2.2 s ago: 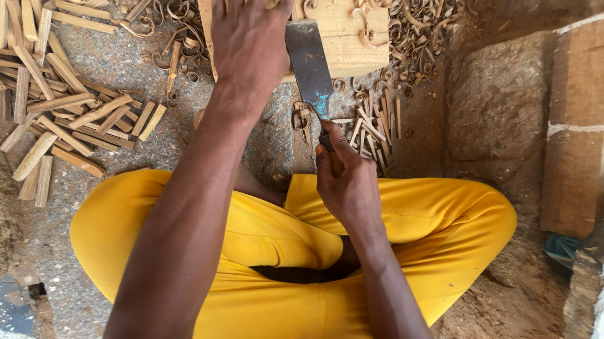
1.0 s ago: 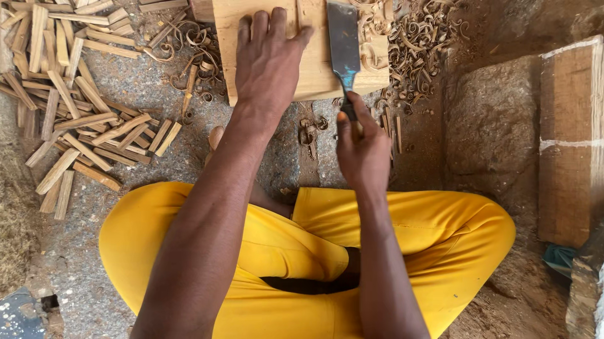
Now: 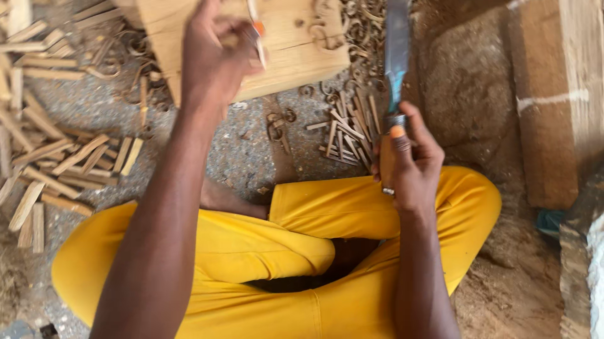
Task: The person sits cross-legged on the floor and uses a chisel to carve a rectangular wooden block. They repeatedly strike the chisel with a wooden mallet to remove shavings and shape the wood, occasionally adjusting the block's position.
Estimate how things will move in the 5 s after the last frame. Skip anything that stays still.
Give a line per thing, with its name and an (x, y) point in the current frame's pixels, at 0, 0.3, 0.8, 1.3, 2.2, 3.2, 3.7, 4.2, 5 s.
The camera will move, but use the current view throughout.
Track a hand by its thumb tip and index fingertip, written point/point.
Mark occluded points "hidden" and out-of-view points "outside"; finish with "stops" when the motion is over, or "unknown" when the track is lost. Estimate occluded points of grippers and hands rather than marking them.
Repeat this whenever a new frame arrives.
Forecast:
wide chisel with wooden handle: (395, 87) (439, 85) (409, 86) (321, 108) (300, 113) (266, 76) (351, 64) (317, 97) (317, 90)
thin wooden stick: (257, 33) (340, 137) (350, 129) hidden hidden hidden hidden hidden hidden
thin wooden stick: hidden hidden hidden hidden hidden (181, 27) (224, 42) (250, 30) (251, 14)
left hand: (255, 30)/outside (346, 135)/(343, 109) (327, 142)/(335, 139) (158, 56)/(173, 40) outside (181, 20)/outside (228, 39)/(221, 6) (257, 19)/outside (256, 57)/(259, 29)
right hand: (394, 130)/(399, 105) (425, 126)/(439, 99) (396, 133)/(408, 106) (325, 156)/(333, 118) (304, 159)/(311, 123) (274, 118)/(271, 89) (347, 106)/(352, 76) (319, 134)/(323, 105) (320, 131)/(322, 100)

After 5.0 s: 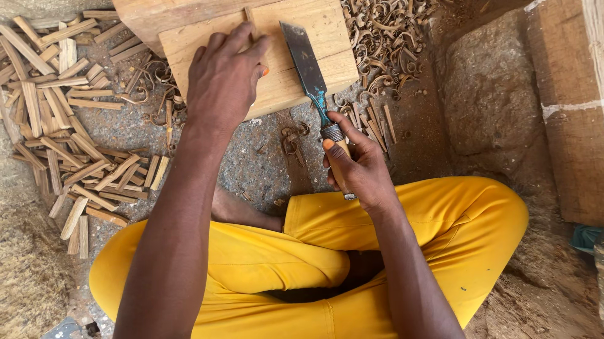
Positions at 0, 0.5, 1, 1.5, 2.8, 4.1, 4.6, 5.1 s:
wide chisel with wooden handle: (320, 104) (319, 103) (320, 104) (321, 103) (312, 132) (310, 125) stops
thin wooden stick: (254, 33) (247, 61) (253, 54) (251, 38) (256, 42) (258, 46) (253, 38) (253, 38)
left hand: (262, 74)/(263, 46) (231, 28)/(232, 22) (238, 35)/(238, 24) (259, 71)/(256, 45) (232, 75)/(255, 51) (254, 71)/(254, 44) (251, 70)/(253, 43) (249, 57)/(255, 35)
right hand: (324, 145)/(327, 113) (323, 144)/(327, 114) (324, 143)/(328, 113) (326, 142)/(329, 113) (317, 175)/(322, 146) (323, 167)/(326, 143) (326, 162)/(327, 138) (322, 166)/(322, 141)

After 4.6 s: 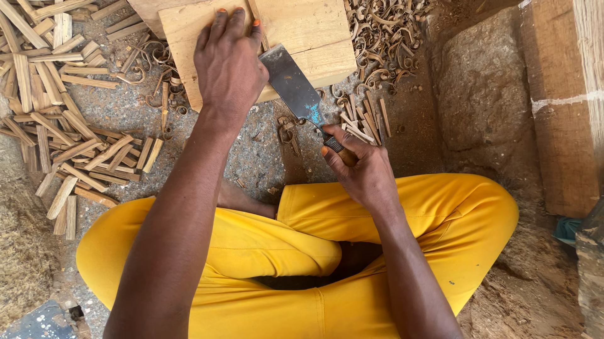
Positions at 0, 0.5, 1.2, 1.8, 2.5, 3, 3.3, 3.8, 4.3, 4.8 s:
wide chisel with wooden handle: (312, 112) (312, 116) (285, 90) (309, 61) (332, 94) (320, 113) (322, 108) (322, 107) (320, 106) (322, 110)
thin wooden stick: (259, 23) (259, 22) (251, 13) (251, 13) (252, 9) (248, 7) (246, 12) (247, 20) (257, 18) (261, 21)
left hand: (253, 56)/(256, 28) (252, 42)/(259, 19) (338, 78)/(358, 81) (271, 71)/(290, 58) (272, 53)/(274, 36) (255, 56)/(265, 35) (263, 60)/(263, 35) (265, 63)/(257, 38) (272, 60)/(267, 43) (268, 55)/(267, 39)
right hand: (326, 152)/(329, 128) (323, 156)/(325, 130) (293, 135)/(294, 126) (319, 108)/(319, 84) (333, 137)/(343, 112) (317, 158)/(326, 124) (320, 157)/(328, 123) (320, 156)/(327, 122) (319, 154)/(326, 125) (325, 162)/(330, 134)

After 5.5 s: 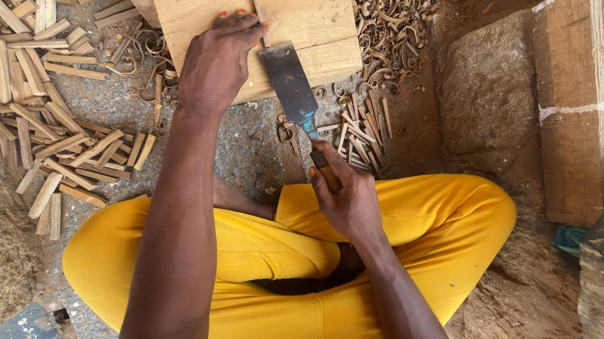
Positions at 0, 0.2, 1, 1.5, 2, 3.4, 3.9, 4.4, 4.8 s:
wide chisel with wooden handle: (308, 120) (303, 120) (300, 120) (302, 120) (283, 87) (326, 105) (314, 116) (308, 118) (304, 118)
thin wooden stick: (261, 21) (260, 22) (262, 25) (263, 25) (258, 13) (253, 8) (257, 17) (263, 20) (263, 21)
left hand: (247, 44)/(262, 28) (248, 43)/(261, 27) (246, 44)/(260, 28) (241, 43)/(264, 26) (290, 100)/(291, 82) (258, 52)/(261, 34) (262, 48)/(259, 34) (247, 60)/(262, 31) (252, 60)/(262, 33)
right hand: (313, 172)/(317, 141) (309, 171)/(313, 140) (307, 170)/(311, 141) (311, 166)/(312, 139) (289, 148)/(292, 142) (325, 152)/(334, 126) (317, 166)/(324, 139) (313, 169)/(320, 142) (310, 169)/(315, 141)

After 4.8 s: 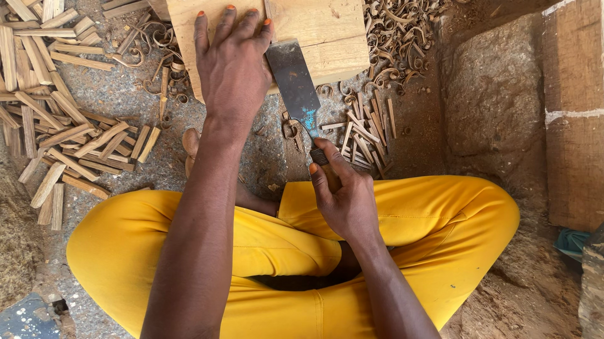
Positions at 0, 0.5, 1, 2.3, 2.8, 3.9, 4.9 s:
wide chisel with wooden handle: (309, 116) (306, 115) (304, 115) (319, 111) (317, 112) (301, 117) (295, 117)
thin wooden stick: (270, 18) (271, 18) (272, 14) (256, 11) (260, 13) (262, 19) (261, 20)
left hand: (257, 56)/(268, 30) (257, 51)/(268, 29) (255, 59)/(276, 28) (263, 48)/(265, 29) (260, 46)/(266, 31) (253, 53)/(266, 30) (266, 69)/(277, 48)
right hand: (313, 167)/(319, 139) (312, 166)/(318, 138) (309, 161)/(312, 135) (320, 156)/(328, 133) (320, 161)/(327, 137) (307, 166)/(313, 141) (304, 165)/(304, 140)

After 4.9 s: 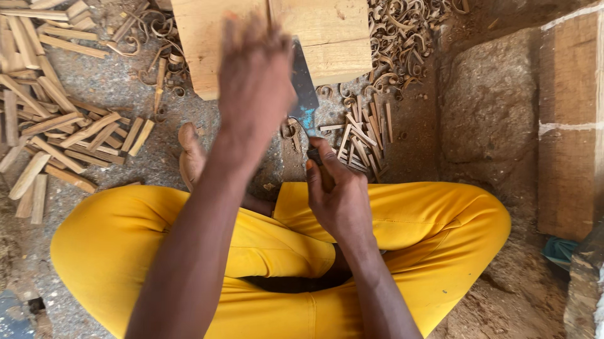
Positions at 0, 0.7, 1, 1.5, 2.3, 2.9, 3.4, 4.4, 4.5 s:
wide chisel with wooden handle: (306, 114) (286, 64) (280, 44) (344, 108) (333, 113) (332, 111) (328, 112) (315, 121) (314, 120)
thin wooden stick: (274, 13) (271, 6) (270, 3) outside (267, 3) (273, 7) (273, 9) (278, 19) (278, 19)
left hand: (275, 64)/(288, 43) (277, 54)/(286, 17) (269, 49)/(271, 12) (271, 44)/(278, 26) (269, 45)/(277, 25) (285, 44)/(281, 26) (269, 38)/(274, 30) (262, 48)/(279, 29) (262, 50)/(279, 30)
right hand: (313, 162)/(313, 138) (288, 109)/(291, 90) (284, 89)/(286, 61) (343, 144)/(351, 121) (330, 156)/(339, 131) (328, 158)/(337, 132) (328, 160)/(337, 133) (318, 170)/(324, 143) (316, 169)/(323, 142)

